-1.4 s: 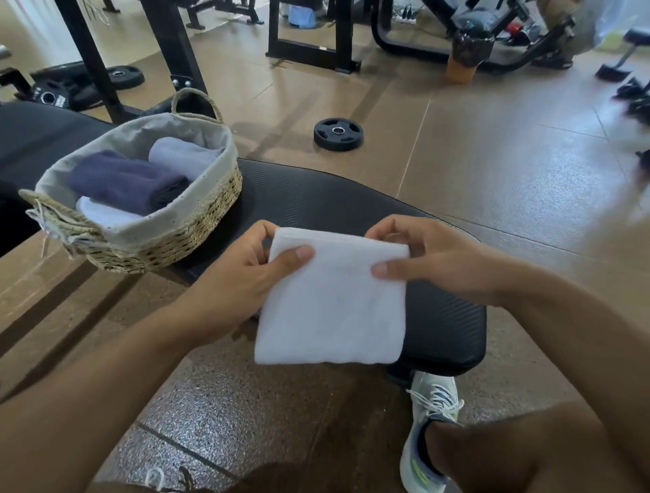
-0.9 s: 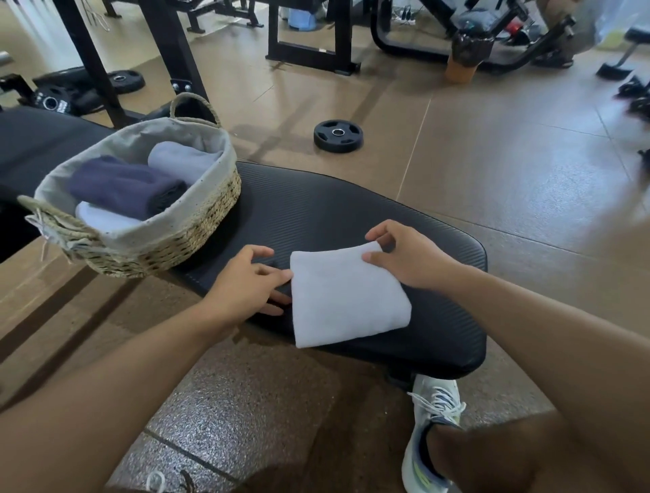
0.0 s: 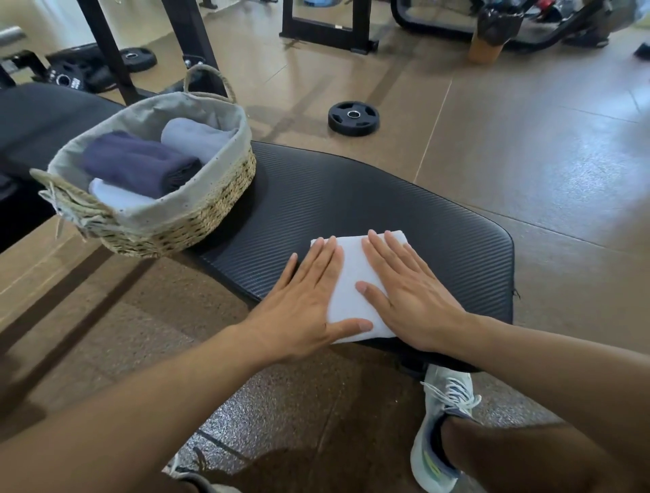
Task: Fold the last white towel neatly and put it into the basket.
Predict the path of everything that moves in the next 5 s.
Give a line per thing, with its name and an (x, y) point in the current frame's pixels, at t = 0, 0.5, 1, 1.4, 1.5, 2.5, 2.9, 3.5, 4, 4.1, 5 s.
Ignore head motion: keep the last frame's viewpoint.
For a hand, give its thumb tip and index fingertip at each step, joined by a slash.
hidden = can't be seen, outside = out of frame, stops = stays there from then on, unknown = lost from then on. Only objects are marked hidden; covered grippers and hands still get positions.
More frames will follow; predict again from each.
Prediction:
white towel: (361, 288) (361, 286) (362, 282) (356, 285) (356, 286) (346, 299) (337, 274) (200, 156) (173, 123) (171, 135) (165, 134)
left hand: (366, 323)/(337, 244) (339, 336)/(344, 261) (337, 283)/(317, 289) (329, 273)/(306, 268) (331, 275)/(310, 282) (337, 280)/(323, 255) (308, 233)/(312, 234) (136, 133)/(126, 116) (171, 169)/(137, 155) (171, 170)/(141, 166) (170, 170)/(129, 169)
right hand: (360, 280)/(366, 234) (362, 352)/(363, 253) (384, 299)/(376, 273) (369, 279)/(370, 248) (369, 282)/(366, 264) (350, 299)/(324, 254) (353, 270)/(328, 239) (225, 156)/(212, 140) (177, 101)/(197, 109) (181, 116)/(200, 120) (177, 142)/(174, 122)

